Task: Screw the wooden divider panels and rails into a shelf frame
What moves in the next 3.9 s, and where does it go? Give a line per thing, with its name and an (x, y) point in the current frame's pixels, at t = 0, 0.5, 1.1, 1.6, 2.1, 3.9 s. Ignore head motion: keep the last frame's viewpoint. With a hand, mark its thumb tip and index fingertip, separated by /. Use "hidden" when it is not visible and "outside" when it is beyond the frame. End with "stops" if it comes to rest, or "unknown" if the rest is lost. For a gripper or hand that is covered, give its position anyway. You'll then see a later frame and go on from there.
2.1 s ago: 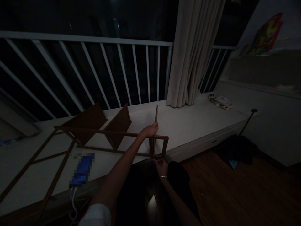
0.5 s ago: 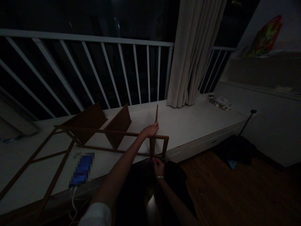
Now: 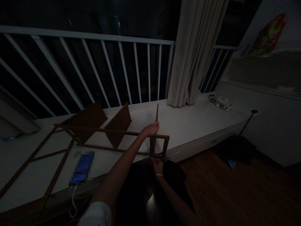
left hand: (159, 127)/(158, 128) (159, 126)/(159, 128) (159, 127)/(158, 128) (164, 126)/(163, 127) stops
right hand: (153, 158)/(152, 161) (152, 159)/(152, 160) (153, 159)/(153, 160) (158, 159)/(157, 160) stops

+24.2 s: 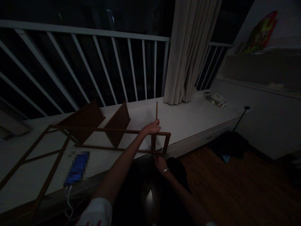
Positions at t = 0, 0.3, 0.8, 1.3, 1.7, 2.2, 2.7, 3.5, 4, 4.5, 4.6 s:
right hand: (155, 157)/(156, 159) (156, 158)/(156, 159) (156, 158)/(157, 159) (156, 160)/(155, 158) (155, 158)/(155, 158) (155, 155)/(154, 157) (155, 155)/(154, 157) (153, 160)/(151, 161) stops

